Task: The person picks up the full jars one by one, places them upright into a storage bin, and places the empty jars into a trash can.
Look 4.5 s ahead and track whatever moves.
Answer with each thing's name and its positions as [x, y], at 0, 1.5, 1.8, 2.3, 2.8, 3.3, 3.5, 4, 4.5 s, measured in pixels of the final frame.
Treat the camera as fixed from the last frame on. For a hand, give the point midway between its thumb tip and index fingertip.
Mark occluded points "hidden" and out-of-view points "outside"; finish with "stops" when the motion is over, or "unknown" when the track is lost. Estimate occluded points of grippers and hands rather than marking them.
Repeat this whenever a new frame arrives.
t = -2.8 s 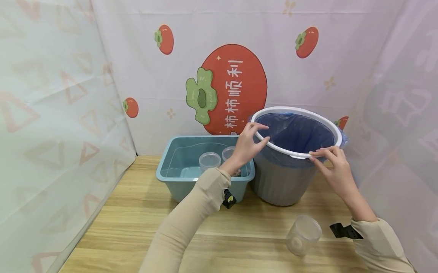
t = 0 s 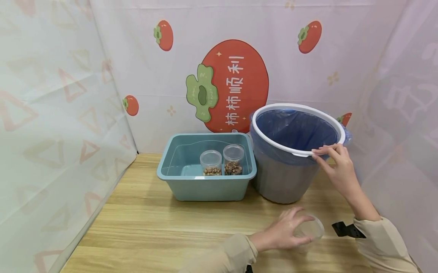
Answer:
empty clear plastic jar: [307, 231] [302, 230] [296, 227] [289, 216] [278, 199] [267, 181] [263, 173] [258, 159] [258, 140]
left hand: [316, 230] [312, 229] [305, 222] [297, 211] [282, 192] [265, 173] [260, 165] [252, 150] [250, 129]

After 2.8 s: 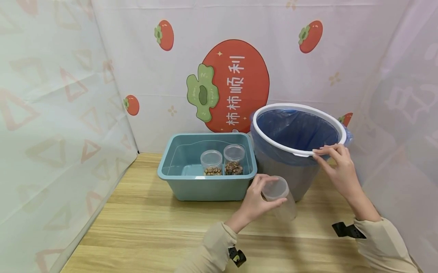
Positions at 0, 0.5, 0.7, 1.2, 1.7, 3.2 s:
empty clear plastic jar: [279, 199] [267, 181] [264, 173] [258, 158] [259, 140] [275, 124]
left hand: [283, 192] [266, 173] [261, 165] [253, 150] [251, 128] [276, 117]

